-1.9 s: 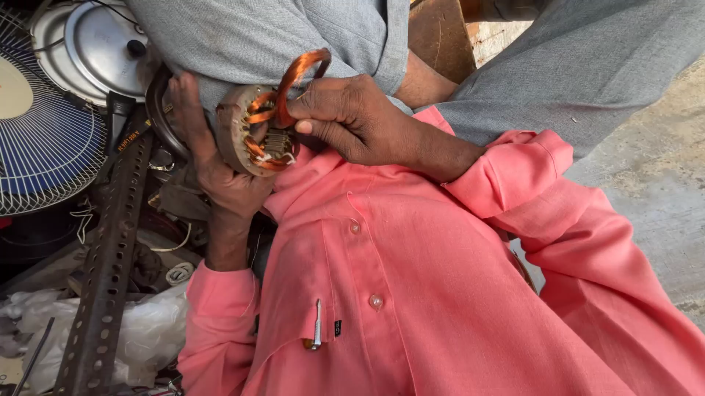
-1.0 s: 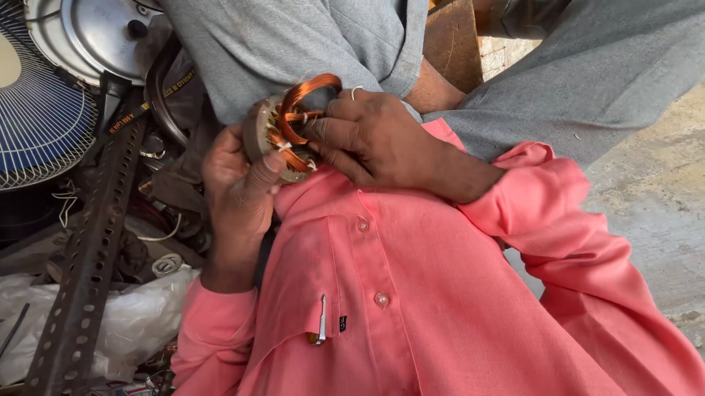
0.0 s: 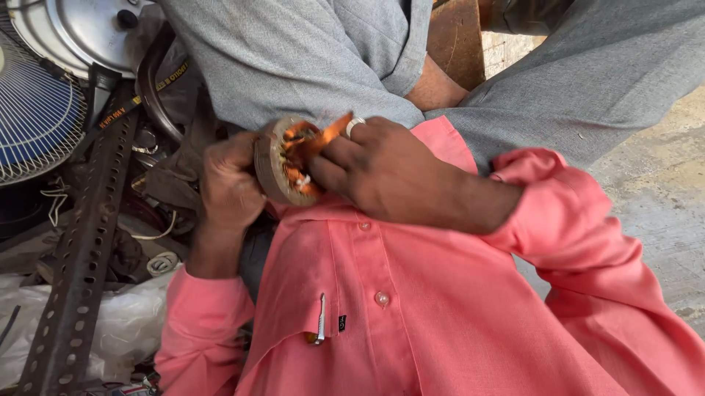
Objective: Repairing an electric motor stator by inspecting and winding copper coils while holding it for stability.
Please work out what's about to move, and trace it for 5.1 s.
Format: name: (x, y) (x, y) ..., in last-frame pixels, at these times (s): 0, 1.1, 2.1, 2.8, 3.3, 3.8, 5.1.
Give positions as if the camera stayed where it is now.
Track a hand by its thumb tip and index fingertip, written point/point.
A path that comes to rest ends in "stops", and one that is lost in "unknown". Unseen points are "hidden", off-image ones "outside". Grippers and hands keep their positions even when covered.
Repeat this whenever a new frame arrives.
motor stator with copper coils: (291, 161) (293, 176) (295, 184) (303, 179) stops
left hand: (293, 166)/(288, 161) (305, 177)/(294, 159) (305, 189)/(292, 173) (304, 178)/(291, 172) (310, 184)/(290, 173) (307, 182)/(290, 175) (303, 181)/(288, 179)
right hand: (336, 184)/(319, 162) (346, 186)/(320, 173) (325, 194)/(306, 168) (335, 189)/(321, 165) (332, 198)/(314, 165) (330, 182)/(299, 135) (330, 191)/(323, 156)

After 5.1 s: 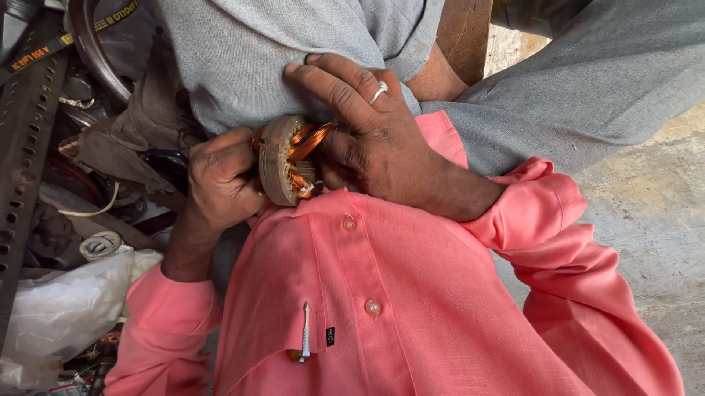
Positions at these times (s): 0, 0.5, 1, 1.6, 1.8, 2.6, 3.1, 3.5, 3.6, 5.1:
left hand: (287, 165)/(268, 160) (292, 180)/(278, 169) (297, 169)/(277, 140) (296, 167)/(271, 160) (295, 169)/(273, 163) (300, 167)/(277, 147) (297, 163)/(282, 147) (298, 169)/(282, 144) (295, 166)/(280, 142) (292, 190)/(261, 159)
right hand: (325, 181)/(320, 140) (334, 191)/(321, 153) (328, 156)/(294, 91) (325, 176)/(322, 146) (325, 177)/(329, 150) (328, 180)/(324, 148) (331, 181)/(342, 151) (334, 183)/(322, 164) (337, 187)/(328, 170) (334, 170)/(303, 117)

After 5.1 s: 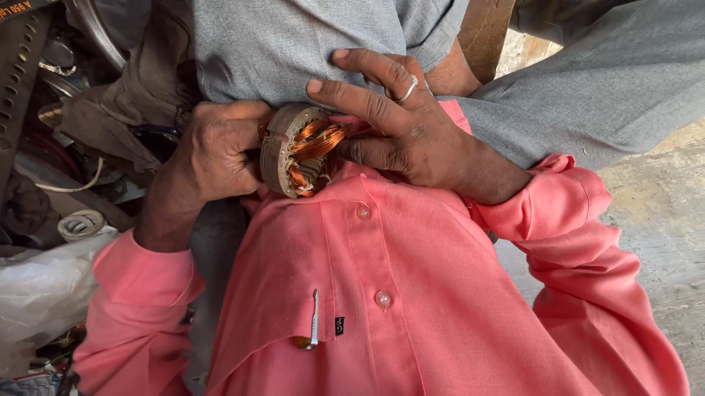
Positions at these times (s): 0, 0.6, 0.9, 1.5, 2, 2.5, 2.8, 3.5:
left hand: (301, 177)/(270, 142) (290, 154)/(267, 143) (287, 157)/(270, 142) (293, 145)/(269, 143) (292, 139)/(268, 132) (296, 145)/(274, 135) (291, 142)/(267, 136) (285, 145)/(281, 134)
right hand: (347, 158)/(322, 101) (364, 159)/(341, 148) (331, 159)/(302, 101) (348, 167)/(332, 138) (340, 146)/(327, 127) (359, 155)/(355, 143) (347, 159)/(342, 142) (352, 167)/(332, 141)

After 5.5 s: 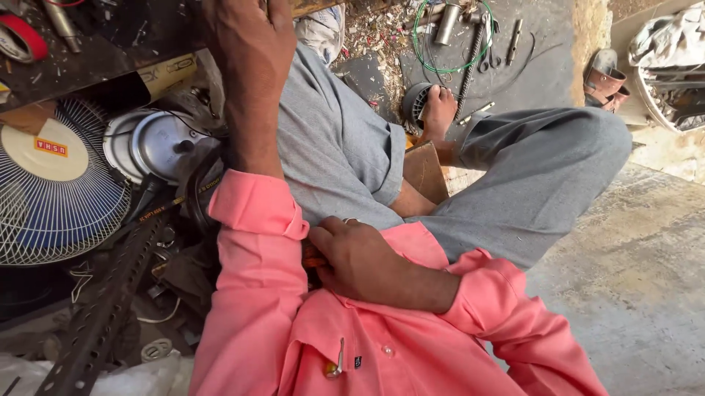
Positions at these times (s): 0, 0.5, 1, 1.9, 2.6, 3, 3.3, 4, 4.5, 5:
motor stator with copper coils: (313, 262) (315, 264) (316, 249) hidden (325, 245) stops
right hand: (321, 269)/(311, 240) (336, 261)/(316, 232) (333, 243)/(322, 217) (353, 255)/(347, 234) (359, 261)/(353, 246) (350, 261)/(342, 242) (344, 265)/(337, 243) (349, 264)/(339, 246) (349, 264)/(343, 241) (347, 267)/(335, 244)

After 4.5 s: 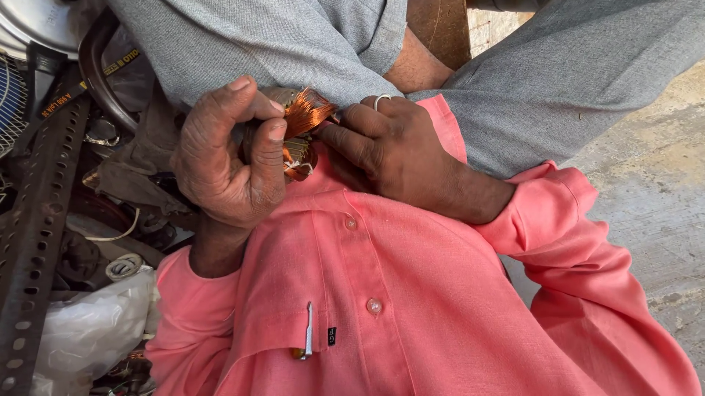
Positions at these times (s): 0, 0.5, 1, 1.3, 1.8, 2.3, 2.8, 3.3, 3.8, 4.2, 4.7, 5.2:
motor stator with copper coils: (289, 134) (288, 135) (286, 136) (286, 136) (290, 137) (287, 154) (289, 151) (293, 149) (263, 148) (264, 155) (268, 162) (267, 168)
left hand: (277, 114)/(244, 82) (280, 116)/(251, 85) (269, 116)/(232, 80) (271, 117)/(232, 80) (273, 111)/(231, 69) (283, 70)/(247, 19) (213, 154)/(204, 135) (268, 144)/(261, 131) (242, 156)/(250, 130) (243, 165)/(249, 134) (272, 171)/(261, 139) (275, 161)/(265, 146)
right hand: (332, 165)/(321, 133) (329, 169)/(309, 137) (334, 156)/(319, 135) (343, 162)/(307, 138) (324, 179)/(288, 141) (334, 147)/(316, 102) (305, 136)/(280, 94) (318, 137)/(294, 103) (315, 142)/(298, 94) (306, 158)/(298, 135) (319, 177)/(289, 135) (303, 174)/(292, 149)

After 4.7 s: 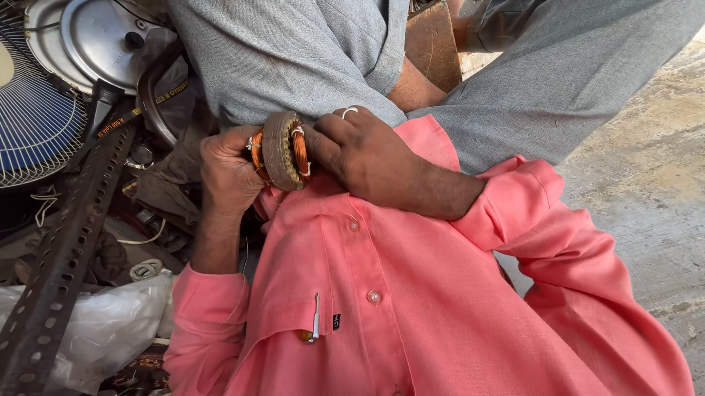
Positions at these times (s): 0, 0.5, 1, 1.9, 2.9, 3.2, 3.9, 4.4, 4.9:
motor stator with copper coils: (283, 151) (282, 155) (272, 154) (275, 160) (277, 155) (282, 153) (294, 172) stops
left hand: (286, 160)/(278, 134) (289, 152)/(281, 139) (280, 152)/(275, 142) (281, 152)/(275, 141) (279, 145)/(275, 137) (279, 151)/(276, 133) (295, 176)/(285, 162) (298, 168)/(278, 168) (284, 167)/(271, 169)
right hand: (326, 166)/(302, 126) (312, 159)/(304, 137) (331, 181)/(300, 172) (309, 192)/(306, 178) (303, 162)/(304, 122) (323, 160)/(308, 124) (329, 183)/(322, 164) (333, 173)/(323, 157) (328, 177)/(325, 157)

